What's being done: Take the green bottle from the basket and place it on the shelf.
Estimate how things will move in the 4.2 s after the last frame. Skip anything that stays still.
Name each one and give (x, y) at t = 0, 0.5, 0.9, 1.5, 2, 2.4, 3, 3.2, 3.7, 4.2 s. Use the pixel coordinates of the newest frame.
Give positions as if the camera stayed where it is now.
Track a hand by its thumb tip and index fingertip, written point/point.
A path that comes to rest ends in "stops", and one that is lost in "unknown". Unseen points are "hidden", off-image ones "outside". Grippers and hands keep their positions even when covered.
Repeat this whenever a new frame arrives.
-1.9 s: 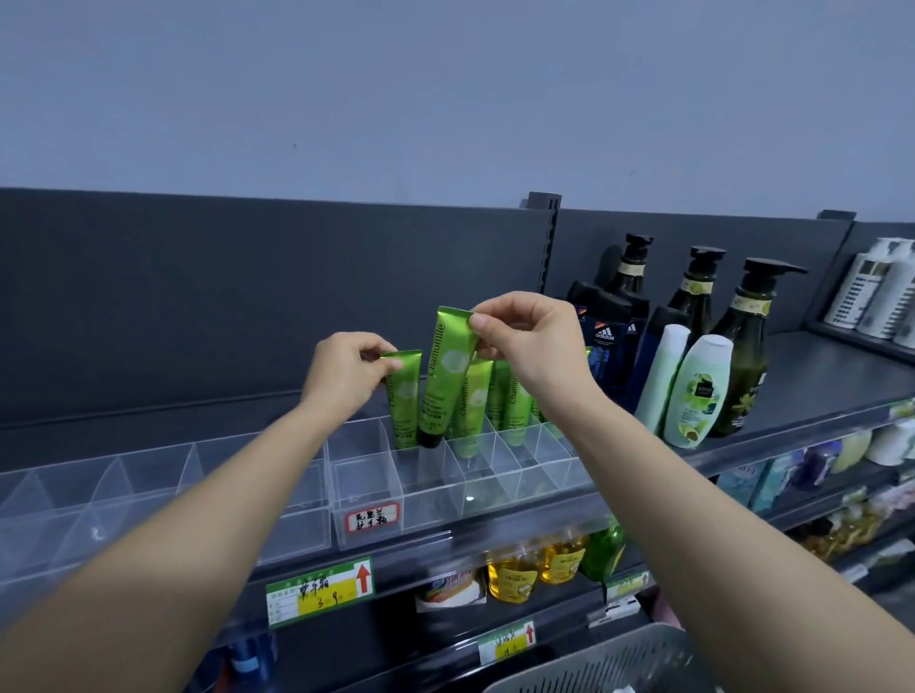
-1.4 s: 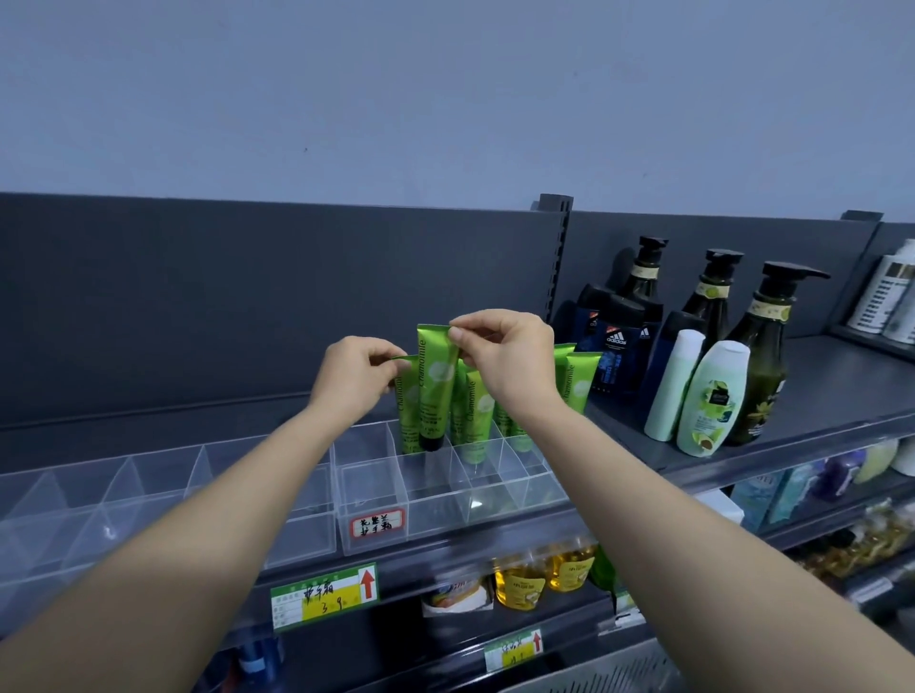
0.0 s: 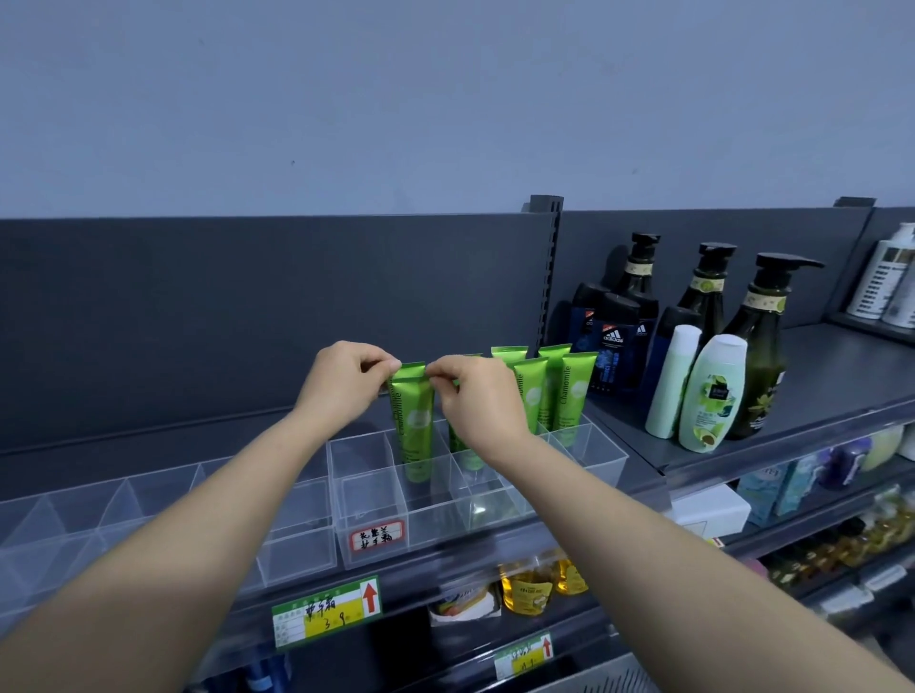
green tube with black cap: hidden hidden hidden hidden hidden outside outside outside outside (500, 633)
green tube with black cap: hidden hidden hidden hidden hidden hidden outside outside outside (597, 660)
left hand: (395, 360)/(400, 374) (446, 331)/(447, 336) (610, 431)/(600, 406) outside/(664, 661) outside outside outside outside (556, 653)/(555, 648) (468, 544)/(473, 544)
right hand: (435, 375)/(424, 368) (490, 363)/(484, 353) (665, 462)/(665, 432) outside outside outside outside outside outside (565, 611)/(568, 605)

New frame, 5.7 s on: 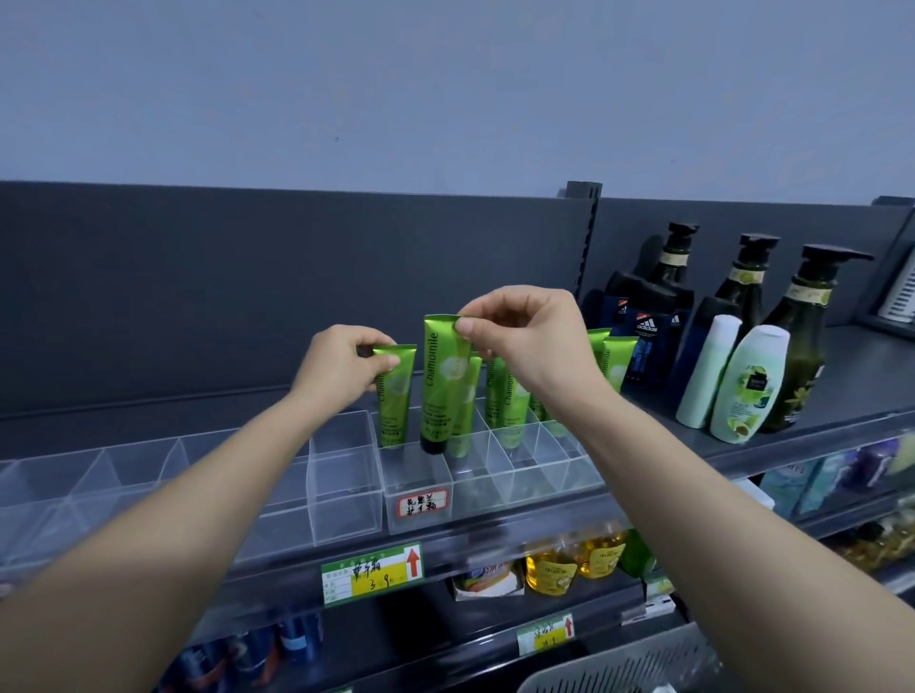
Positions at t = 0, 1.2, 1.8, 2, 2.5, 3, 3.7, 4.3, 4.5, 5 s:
green tube with black cap: (393, 394) (382, 391) (383, 411) stops
green tube with black cap: (443, 383) (404, 411) (406, 423) stops
left hand: (397, 360)/(400, 349) (377, 346)/(384, 347) (395, 322)/(399, 327) (477, 333)/(474, 324) (671, 571)/(671, 535) outside/(647, 683) outside outside outside/(602, 667) outside
right hand: (456, 324)/(460, 322) (419, 360)/(414, 357) (477, 360)/(470, 350) (567, 391)/(553, 380) (760, 593)/(744, 553) outside outside outside outside outside

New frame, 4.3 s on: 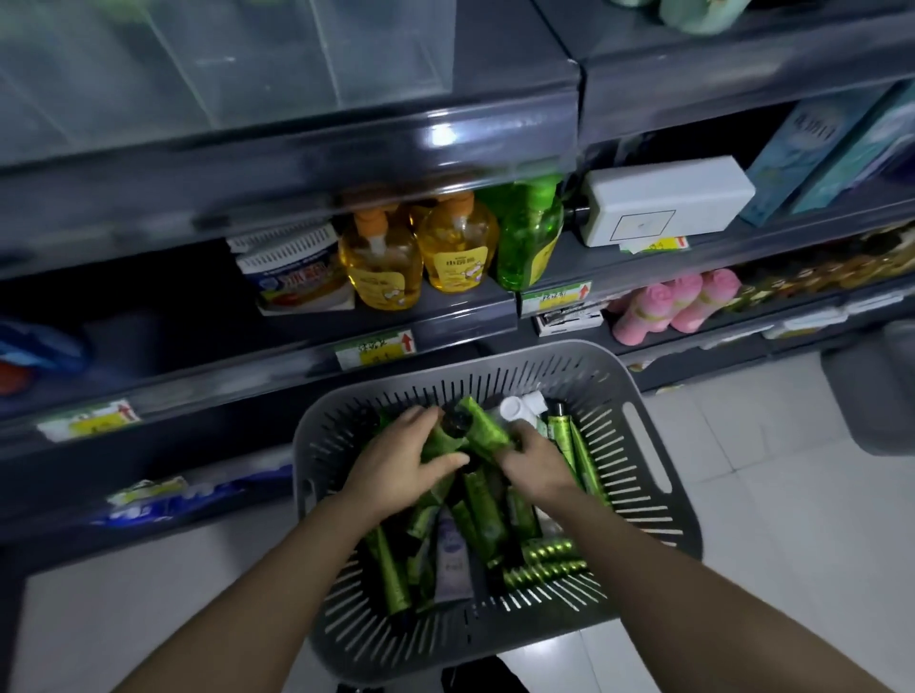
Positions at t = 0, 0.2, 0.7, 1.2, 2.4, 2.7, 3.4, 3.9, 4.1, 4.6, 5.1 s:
green tube with black cap: (433, 450) (404, 462) (183, 546) outside hidden outside outside outside outside outside outside
green tube with black cap: (488, 430) (478, 422) (352, 491) (42, 516) hidden hidden outside outside outside outside outside
left hand: (469, 451)/(449, 414) (441, 457)/(420, 383) (176, 606)/(207, 519) outside unknown
right hand: (486, 453)/(492, 436) (455, 437)/(486, 424) (315, 476)/(332, 459) outside unknown

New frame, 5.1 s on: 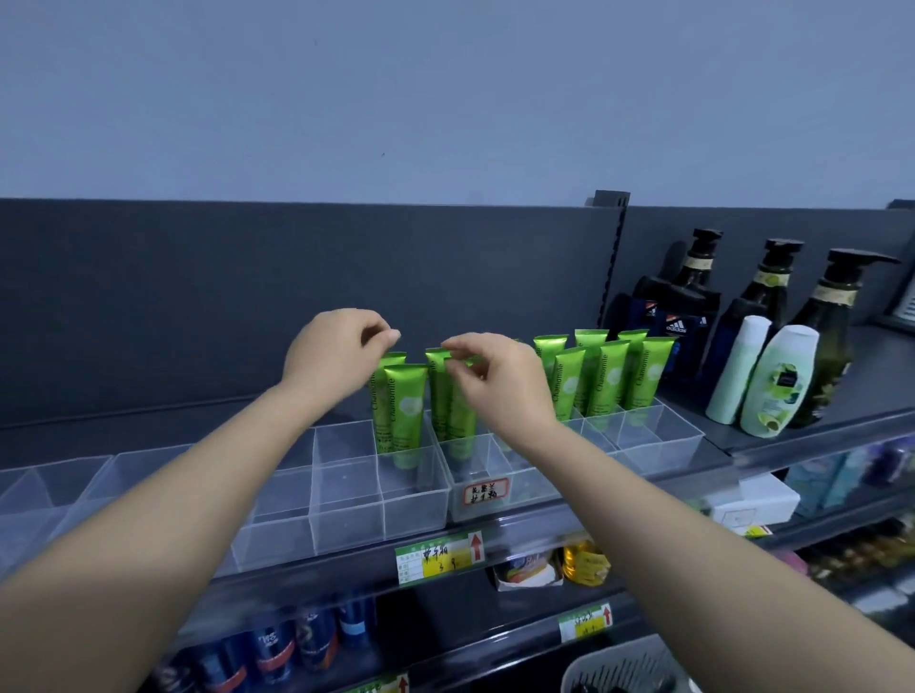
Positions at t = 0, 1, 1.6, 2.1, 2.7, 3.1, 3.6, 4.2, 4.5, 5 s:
green tube with black cap: hidden hidden hidden outside outside (680, 690) (606, 678) (359, 591) (287, 455) (319, 381)
green tube with black cap: hidden hidden hidden outside outside outside (644, 650) (430, 590) (384, 511) (363, 406)
left hand: (392, 326)/(391, 338) (730, 593)/(720, 565) outside outside outside outside (593, 642)/(598, 627) (369, 512)/(360, 487) (289, 383)/(287, 377) (315, 336)/(306, 321)
right hand: (449, 361)/(443, 344) (821, 625)/(811, 593) outside outside outside outside (667, 610)/(658, 606) (442, 519)/(459, 521) (399, 430)/(407, 436) (378, 340)/(380, 346)

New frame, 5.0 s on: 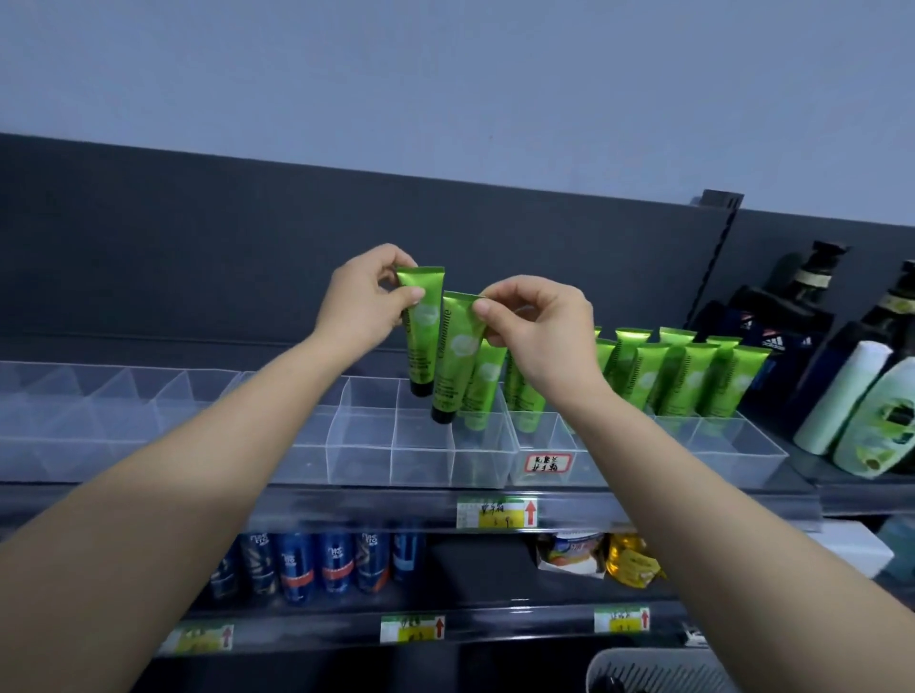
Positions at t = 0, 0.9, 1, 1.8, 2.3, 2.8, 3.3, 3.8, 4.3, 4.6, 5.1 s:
green tube with black cap: (422, 330) (411, 361) (410, 361) (411, 369) stops
green tube with black cap: (456, 357) (432, 372) (431, 377) (434, 385) stops
green tube with black cap: hidden hidden hidden hidden hidden outside outside outside outside outside (668, 676)
left hand: (417, 294)/(415, 278) (407, 334)/(413, 328) (406, 335)/(412, 328) (457, 298)/(462, 291) (681, 444)/(677, 422) (759, 653)/(761, 629) outside outside outside outside (673, 644)/(672, 646)
right hand: (476, 302)/(479, 306) (446, 330)/(443, 326) (445, 336)/(443, 331) (502, 335)/(507, 309) (738, 504)/(758, 463) outside outside outside outside outside outside

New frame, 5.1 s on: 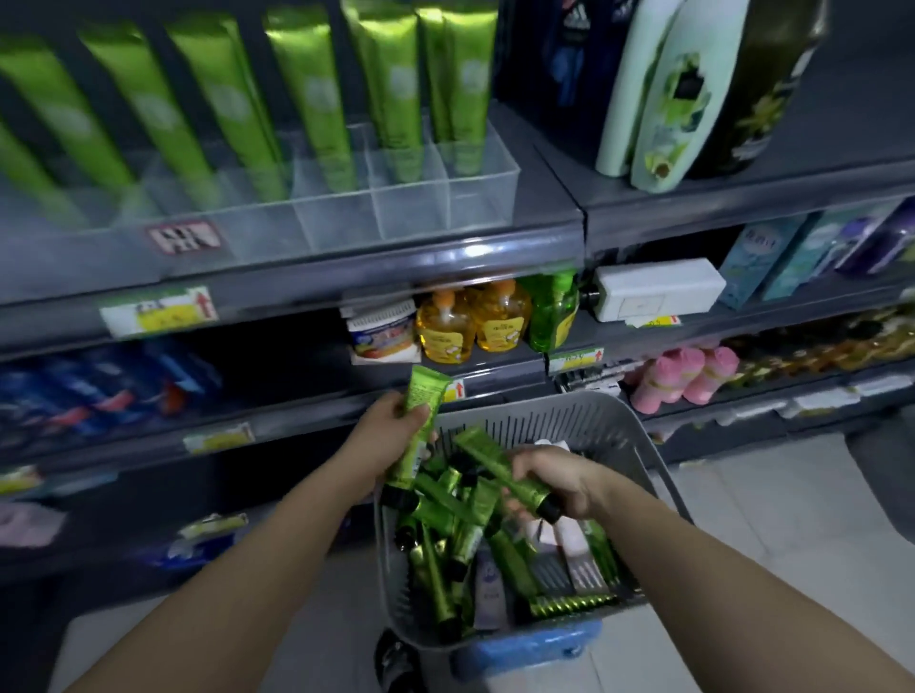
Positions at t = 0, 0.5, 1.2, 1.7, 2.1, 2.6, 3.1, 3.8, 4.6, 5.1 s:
green tube with black cap: (413, 433) (224, 429) outside outside outside outside outside outside outside hidden
green tube with black cap: (506, 473) (357, 426) outside outside outside outside outside outside outside hidden
left hand: (426, 405)/(426, 408) (238, 390)/(233, 389) outside outside outside outside outside outside (235, 246)/(256, 205) (401, 439)/(414, 415)
right hand: (508, 484)/(497, 482) (340, 403)/(328, 398) outside outside outside outside outside outside (347, 300)/(384, 250) (514, 507)/(541, 479)

